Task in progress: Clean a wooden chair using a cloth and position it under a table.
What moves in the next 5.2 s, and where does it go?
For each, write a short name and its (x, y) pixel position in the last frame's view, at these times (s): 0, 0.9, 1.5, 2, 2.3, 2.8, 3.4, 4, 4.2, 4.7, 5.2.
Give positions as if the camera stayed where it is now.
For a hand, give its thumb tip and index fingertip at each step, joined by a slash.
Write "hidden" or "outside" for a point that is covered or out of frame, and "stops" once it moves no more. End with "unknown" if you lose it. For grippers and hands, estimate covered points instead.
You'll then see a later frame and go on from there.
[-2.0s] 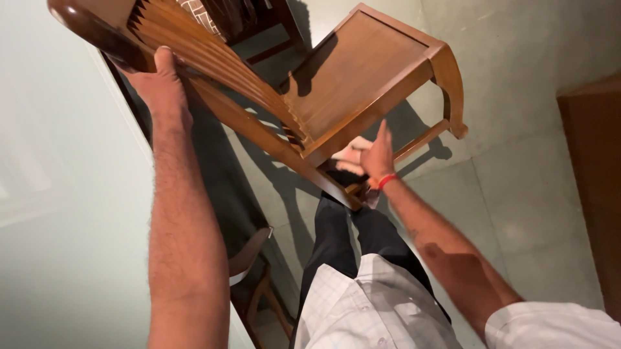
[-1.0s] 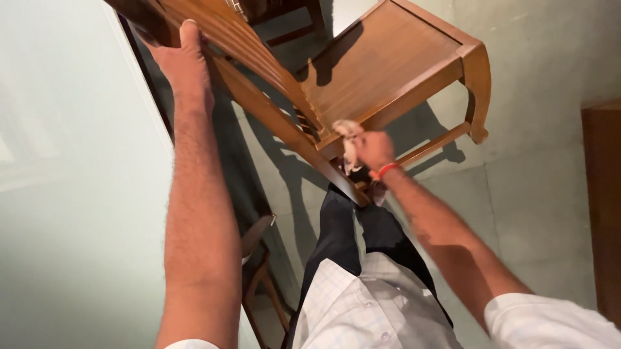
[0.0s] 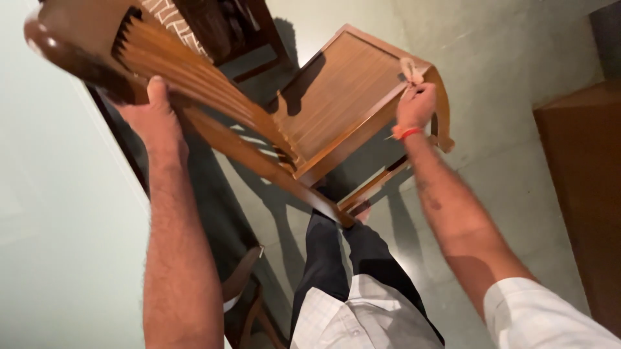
wooden slat-back chair: (291, 136) (315, 110) (320, 116) (323, 115) (322, 119) (306, 107) (296, 106) (302, 103) (298, 107) stops
pale peach cloth: (411, 76) (444, 73) (462, 94) (448, 137) (438, 129) (381, 86) (370, 99) (361, 106) (401, 83) (341, 130) (369, 129)
left hand: (159, 81)/(115, 71) (198, 90)/(162, 81) (198, 83)/(155, 70) (199, 79)/(164, 57) (200, 84)/(161, 70) (192, 73)/(156, 66) (191, 71)/(152, 62) (193, 72)/(161, 64) (192, 75)/(162, 68) (195, 74)/(158, 66) (191, 75)/(155, 68)
right hand: (409, 88)/(417, 84) (414, 92)/(444, 61) (426, 110)/(466, 88) (446, 131)/(479, 133) (449, 129)/(471, 119) (369, 117)/(378, 96) (352, 138)/(367, 108) (335, 139)/(362, 110) (358, 121)/(390, 94) (326, 161)/(342, 134) (334, 153)/(341, 140)

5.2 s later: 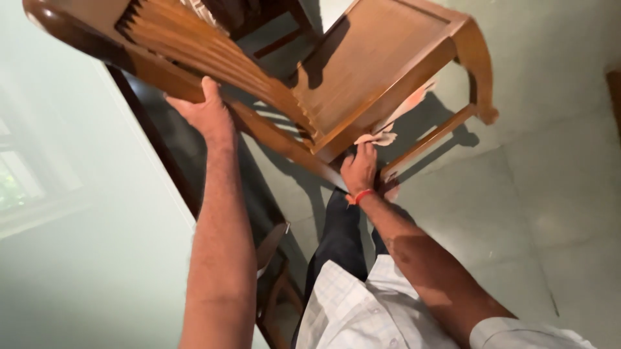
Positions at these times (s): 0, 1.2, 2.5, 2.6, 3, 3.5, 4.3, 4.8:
wooden slat-back chair: (312, 109) (303, 115) (314, 112) (310, 112) (311, 111) (303, 115) (285, 118) (284, 122)
pale peach cloth: (388, 126) (400, 105) (343, 158) (369, 142) (420, 99) (384, 122) (396, 111) (397, 109)
left hand: (204, 79)/(168, 73) (202, 82)/(162, 82) (204, 82)/(166, 78) (203, 83)/(164, 79) (201, 84)/(162, 80) (202, 84)/(161, 84) (202, 90)/(166, 91) (203, 91)/(169, 91)
right hand: (351, 151)/(359, 138) (414, 97)/(411, 90) (353, 147)/(349, 143) (385, 114)/(382, 112) (377, 102)/(380, 99) (386, 109)/(371, 90) (358, 127)/(346, 116) (366, 118)/(356, 106)

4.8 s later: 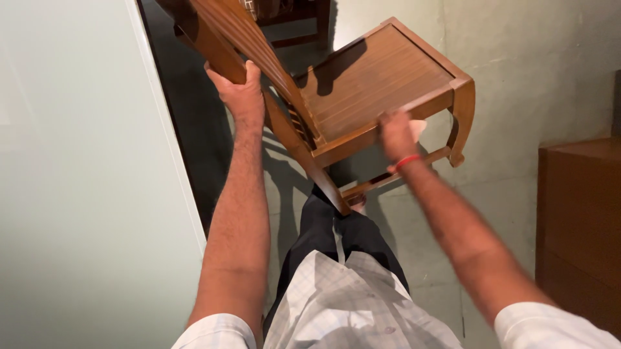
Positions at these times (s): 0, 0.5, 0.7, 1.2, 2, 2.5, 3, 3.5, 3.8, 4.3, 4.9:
wooden slat-back chair: (316, 112) (318, 112) (317, 110) (324, 112) (319, 106) (315, 107) (316, 98) (319, 93) (340, 103) (345, 110) (345, 112)
pale peach cloth: (415, 129) (405, 135) (419, 114) (367, 147) (332, 136) (423, 104) (313, 145) (317, 149) (311, 143) (346, 202) (329, 184)
left hand: (250, 61)/(216, 51) (251, 60)/(215, 50) (250, 61)/(214, 51) (255, 55)/(217, 43) (247, 56)/(211, 46) (250, 59)/(216, 49) (251, 58)/(215, 48) (250, 38)/(212, 31) (264, 38)/(229, 26) (273, 24)/(232, 5) (281, 27)/(232, 8)
right hand: (384, 130)/(379, 117) (428, 104)/(423, 94) (420, 101)/(419, 94) (380, 136)/(375, 124) (337, 138)/(339, 133) (420, 96)/(424, 92) (318, 143)/(318, 133) (317, 152)/(319, 140) (312, 142)/(321, 130) (358, 197)/(364, 196) (355, 192)/(359, 191)

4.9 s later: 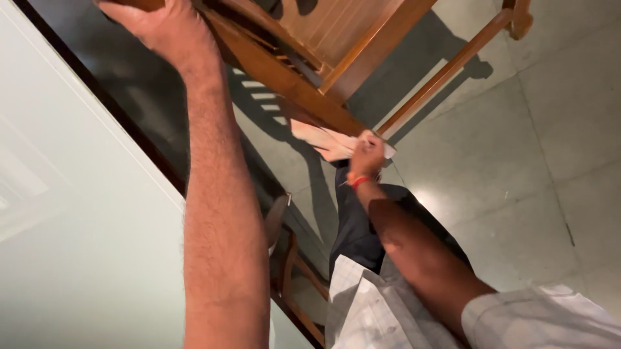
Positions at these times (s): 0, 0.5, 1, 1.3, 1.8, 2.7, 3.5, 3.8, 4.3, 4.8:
wooden slat-back chair: (306, 53) (305, 52) (305, 43) (304, 43) (302, 43) (294, 47) (294, 50) (301, 47) (305, 26) (304, 34)
pale peach cloth: (332, 142) (386, 144) (381, 117) (379, 127) (373, 129) (368, 133) (404, 100) (396, 131) (408, 82) (468, 32)
left hand: outside outside outside outside outside outside (155, 3)/outside (160, 9)/(104, 8) (171, 13)/outside (155, 11)/outside
right hand: (362, 140)/(366, 138) (419, 105)/(421, 105) (382, 149)/(376, 128) (386, 137)/(372, 125) (376, 146)/(365, 130) (378, 144)/(363, 137) (407, 108)/(397, 101) (376, 139)/(369, 131) (408, 84)/(405, 81) (473, 39)/(462, 28)

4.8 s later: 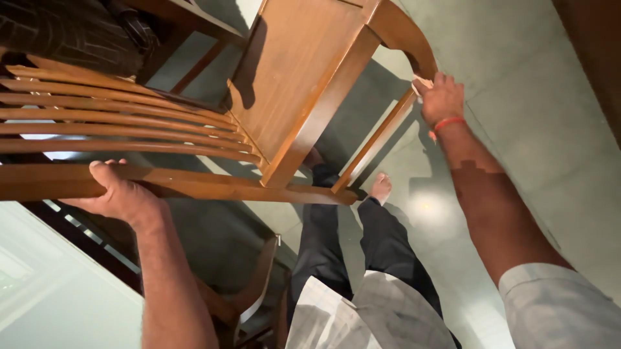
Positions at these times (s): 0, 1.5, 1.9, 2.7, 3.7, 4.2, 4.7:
wooden slat-back chair: (252, 136) (274, 152) (278, 150) (279, 148) (262, 151) (261, 158) (227, 193)
pale peach cloth: (420, 87) (416, 97) (423, 70) (416, 119) (422, 113) (357, 83) (305, 143)
left hand: (101, 168)/(53, 170) (343, 130)/(356, 77) (351, 138)/(358, 79) (355, 141)/(350, 72) (354, 140)/(343, 71) (330, 132)/(321, 92) (162, 236)/(113, 249)
right hand: (426, 94)/(414, 83) (418, 96)/(426, 83) (415, 84)/(432, 56) (448, 111)/(458, 97) (435, 88)/(432, 87) (332, 95)/(323, 66) (312, 144)/(310, 138)

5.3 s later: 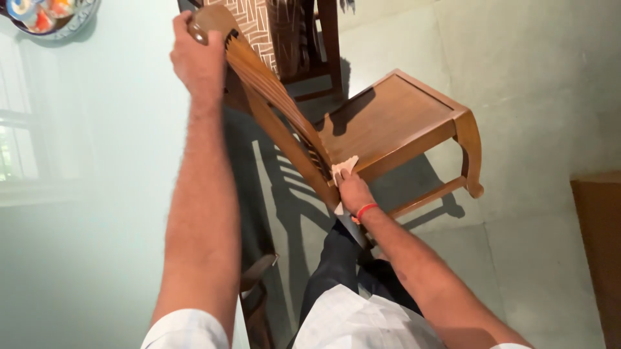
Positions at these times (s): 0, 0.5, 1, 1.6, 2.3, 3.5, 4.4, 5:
wooden slat-back chair: (332, 150) (322, 163) (319, 160) (340, 172) (360, 206) (361, 215) (323, 251) (294, 252)
pale peach cloth: (343, 173) (365, 222) (306, 172) (346, 225) (402, 327) (392, 342) outside (409, 199)
left hand: (210, 30)/(187, 11) (230, 63)/(208, 43) (266, 94)/(235, 70) (328, 117)/(324, 137) (323, 129)/(313, 101) (317, 156)/(304, 123) (267, 257)/(266, 254) (282, 311)/(267, 285)
right hand: (344, 185)/(339, 176) (369, 208)/(362, 203) (293, 172)/(302, 145) (322, 188)/(337, 176) (379, 280)/(381, 267) (373, 301)/(378, 271) (407, 330)/(396, 298) (397, 187)/(384, 169)

